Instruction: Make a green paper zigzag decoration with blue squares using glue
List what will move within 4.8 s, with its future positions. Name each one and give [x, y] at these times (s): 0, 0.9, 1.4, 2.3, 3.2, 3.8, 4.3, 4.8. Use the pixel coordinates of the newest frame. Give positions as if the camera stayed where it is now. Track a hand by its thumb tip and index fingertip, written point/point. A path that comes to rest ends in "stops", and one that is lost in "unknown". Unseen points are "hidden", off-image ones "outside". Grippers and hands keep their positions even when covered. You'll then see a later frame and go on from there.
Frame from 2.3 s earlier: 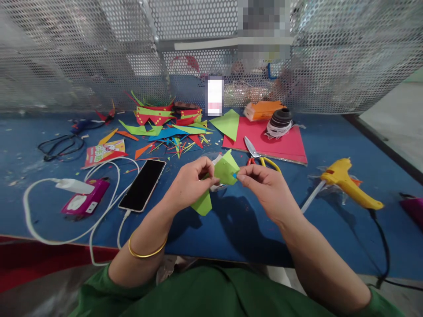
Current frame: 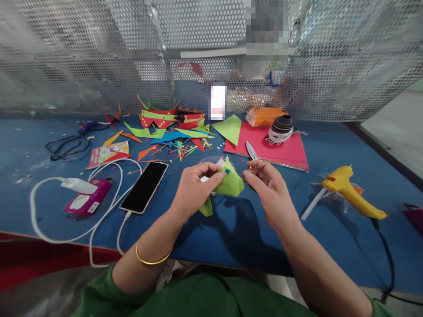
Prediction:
green zigzag paper cutout: [225, 184] [225, 190] [228, 186] [231, 191] [233, 192] [231, 189] [227, 188] [226, 188]
small blue paper square: [227, 172] [227, 177] [231, 173] [234, 178] [235, 178] [233, 175] [229, 173] [227, 175]
left hand: [227, 174]/[225, 177] [229, 179]/[228, 182] [231, 178]/[231, 179] [232, 184]/[239, 182] [234, 184]/[240, 181] [234, 181]/[236, 179] [230, 177]/[231, 180] [230, 176]/[226, 183]
right hand: [245, 171]/[248, 165] [236, 181]/[242, 165] [240, 177]/[245, 164] [239, 178]/[238, 179] [239, 178]/[239, 181] [253, 173]/[249, 168] [239, 174]/[242, 165] [237, 178]/[241, 166]

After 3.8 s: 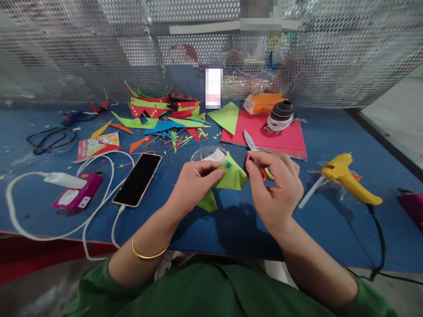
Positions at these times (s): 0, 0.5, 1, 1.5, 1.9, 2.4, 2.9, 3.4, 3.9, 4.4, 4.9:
green zigzag paper cutout: [227, 180] [222, 179] [221, 179] [220, 179] [225, 175] [222, 172] [220, 170] [221, 172] [215, 167] stops
small blue paper square: [229, 166] [225, 164] [223, 165] [222, 167] [223, 163] [219, 159] stops
yellow hot glue gun: [342, 172] [342, 172] [342, 172] [342, 172] [342, 172] [343, 170] [338, 173] [300, 199] [261, 202] stops
left hand: [230, 171]/[232, 169] [226, 167]/[226, 170] [226, 166]/[222, 173] [224, 163]/[221, 173] [227, 176]/[222, 179] [222, 173]/[220, 174] [220, 173]/[217, 176] [222, 174]/[221, 178] stops
right hand: [250, 163]/[246, 157] [236, 163]/[239, 154] [233, 168]/[238, 156] [234, 168]/[237, 156] [237, 164]/[240, 152] [347, 176]/[347, 172] [337, 184]/[353, 187] [279, 200]/[273, 193] [246, 210]/[243, 203] [245, 209]/[245, 206] [243, 207]/[246, 205]

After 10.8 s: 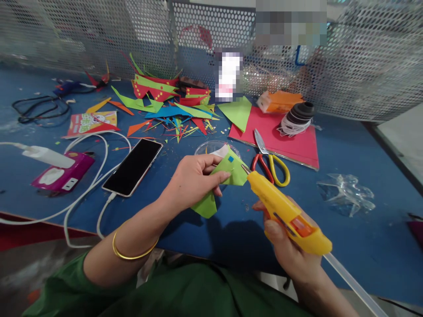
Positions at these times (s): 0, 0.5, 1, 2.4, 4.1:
green zigzag paper cutout: [227, 167] [229, 169] [228, 166] [201, 145] [201, 146]
small blue paper square: [231, 159] [231, 160] [228, 155] [199, 132] [197, 131]
yellow hot glue gun: [286, 211] [308, 215] [395, 189] [355, 190] [355, 190]
left hand: [231, 175]/[232, 173] [231, 176]/[232, 174] [232, 172]/[230, 169] [202, 148]/[206, 146] [203, 147]/[205, 147]
right hand: [263, 218]/[257, 208] [279, 214]/[271, 203] [356, 187]/[366, 199] [227, 171]/[226, 172] [225, 165]/[225, 168]

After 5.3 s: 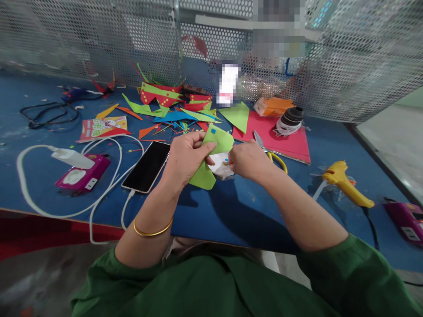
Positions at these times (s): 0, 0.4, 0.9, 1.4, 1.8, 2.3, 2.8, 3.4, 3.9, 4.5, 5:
green zigzag paper cutout: [216, 143] [217, 143] [218, 143] [229, 154] [242, 159] [257, 157] [254, 157] [255, 158] [255, 158] [252, 161] [250, 164]
small blue paper square: [213, 131] [214, 132] [214, 132] [230, 143] [245, 150] [257, 149] [256, 152] [256, 151] [255, 151] [251, 154] [252, 156]
small blue paper square: hidden hidden hidden hidden hidden [268, 163] [265, 165] [261, 168] stops
left hand: [220, 143]/[218, 145] [219, 145]/[219, 145] [222, 143]/[218, 146] [233, 158]/[235, 155] [245, 164]/[243, 153] [259, 171]/[260, 171] [260, 172]/[261, 171] [259, 170]/[259, 173] [260, 169]/[259, 174] [243, 174]/[254, 175] [252, 169]/[249, 164]
right hand: [236, 161]/[233, 164] [234, 161]/[232, 163] [237, 156]/[230, 160] [253, 161]/[252, 164] [259, 161]/[257, 163] [272, 160]/[269, 163] [266, 165]/[263, 166] [271, 165]/[266, 161] [265, 167]/[264, 169] [264, 166]/[264, 171] [264, 168]/[264, 173]

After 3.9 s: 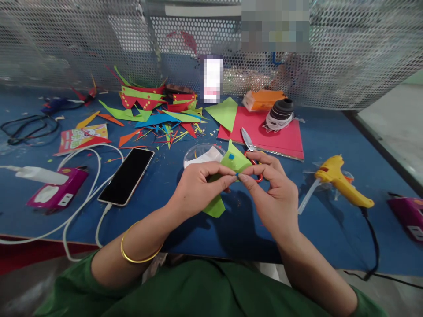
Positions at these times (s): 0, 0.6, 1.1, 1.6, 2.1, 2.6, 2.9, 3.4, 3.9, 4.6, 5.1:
green zigzag paper cutout: [231, 165] [230, 168] [228, 171] [227, 173] [228, 175] [228, 175] [227, 173] [226, 175] stops
small blue paper square: [231, 157] [229, 160] [229, 162] [232, 166] [233, 169] [232, 170] [230, 166] [226, 169] [229, 167] [227, 168] [226, 169]
left hand: [236, 178]/[236, 183] [222, 183]/[232, 184] [230, 177]/[227, 171] [228, 180]/[225, 188] [230, 181]/[227, 190] [232, 182]/[224, 191] [231, 178]/[225, 187] stops
right hand: [243, 174]/[242, 177] [242, 173]/[243, 178] [243, 175]/[243, 181] [240, 177]/[239, 182] [241, 175]/[240, 179] [240, 176]/[241, 181] [245, 171]/[252, 158] [236, 179]/[240, 163] stops

